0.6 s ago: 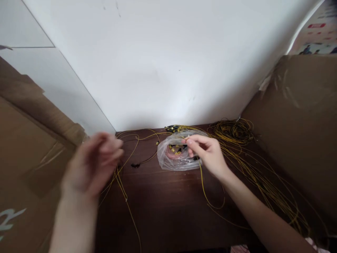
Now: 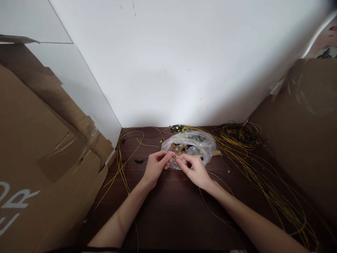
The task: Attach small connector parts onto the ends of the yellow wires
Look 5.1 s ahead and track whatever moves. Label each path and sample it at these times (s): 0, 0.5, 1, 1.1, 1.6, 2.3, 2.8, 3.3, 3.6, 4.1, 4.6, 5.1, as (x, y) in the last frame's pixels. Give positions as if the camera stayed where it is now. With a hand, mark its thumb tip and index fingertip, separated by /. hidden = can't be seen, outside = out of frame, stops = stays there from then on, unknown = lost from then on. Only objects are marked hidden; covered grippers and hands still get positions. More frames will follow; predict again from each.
single yellow wire: (205, 202) (203, 198) (173, 174) (174, 174) (168, 216) (175, 220) (176, 222) (183, 220) stops
left hand: (173, 153)/(176, 155) (162, 147)/(164, 148) (138, 140)/(139, 139) (138, 140)/(139, 140) (181, 164)/(182, 169) (177, 159)/(178, 157) (176, 159)/(177, 159) (174, 156)/(174, 153) (174, 157)/(174, 157) (175, 159)/(177, 158) stops
right hand: (177, 160)/(176, 165) (177, 171)/(176, 173) (186, 181)/(192, 186) (186, 179)/(193, 185) (178, 158)/(177, 157) (176, 162)/(178, 165) (176, 162)/(176, 165) (175, 163)/(174, 168) (175, 164)/(174, 165) (179, 158)/(179, 160) stops

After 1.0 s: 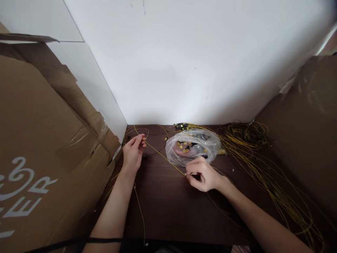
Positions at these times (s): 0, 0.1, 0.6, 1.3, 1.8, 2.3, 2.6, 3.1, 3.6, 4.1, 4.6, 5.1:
single yellow wire: (178, 169) (179, 170) (173, 209) (180, 213) (181, 214) (187, 213) stops
left hand: (144, 136)/(145, 135) (144, 136)/(145, 136) (186, 160)/(187, 165) (182, 155)/(183, 153) (181, 155)/(181, 155) (179, 152)/(179, 150) (179, 153)/(179, 153) (180, 155)/(182, 154) (180, 154)/(181, 154) (181, 155)/(182, 155) (182, 157)/(184, 155) (180, 156)/(180, 156)
right hand: (190, 177)/(196, 182) (190, 175)/(198, 180) (183, 154)/(182, 154) (181, 158)/(183, 161) (181, 158)/(181, 161) (180, 159)/(179, 164) (180, 160)/(178, 161) (184, 154)/(183, 156) stops

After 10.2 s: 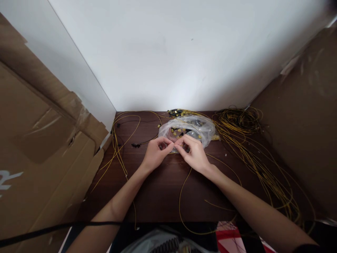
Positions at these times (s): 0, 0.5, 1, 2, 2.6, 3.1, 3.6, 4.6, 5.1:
single yellow wire: (179, 200) (179, 200) (180, 200) (179, 200) (187, 194) (186, 193) (185, 194) stops
left hand: (175, 145)/(174, 147) (174, 144)/(174, 146) (175, 145)/(177, 145) (175, 144)/(177, 146) (173, 143)/(178, 143) (174, 146)/(179, 146) (176, 150)/(182, 151) stops
right hand: (178, 145)/(176, 147) (178, 145)/(177, 147) (177, 145)/(176, 147) (174, 145)/(175, 147) (201, 124)/(202, 126) (186, 134)/(184, 135) (184, 135)/(182, 136) (183, 140)/(181, 141) (184, 140)/(181, 142)

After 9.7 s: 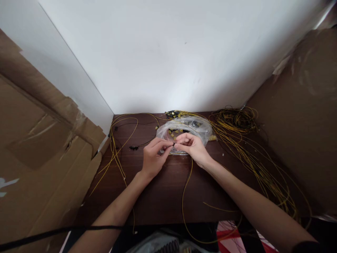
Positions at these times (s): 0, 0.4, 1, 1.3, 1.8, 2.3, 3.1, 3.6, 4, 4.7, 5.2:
right hand: (174, 147)/(177, 140) (174, 147)/(179, 143) (174, 146)/(177, 146) (174, 144)/(176, 147) (175, 143)/(176, 147) (176, 145)/(180, 149) (176, 145)/(178, 149) (177, 147)/(178, 150) (174, 144)/(174, 146) (175, 145)/(183, 140) (174, 143)/(178, 143)

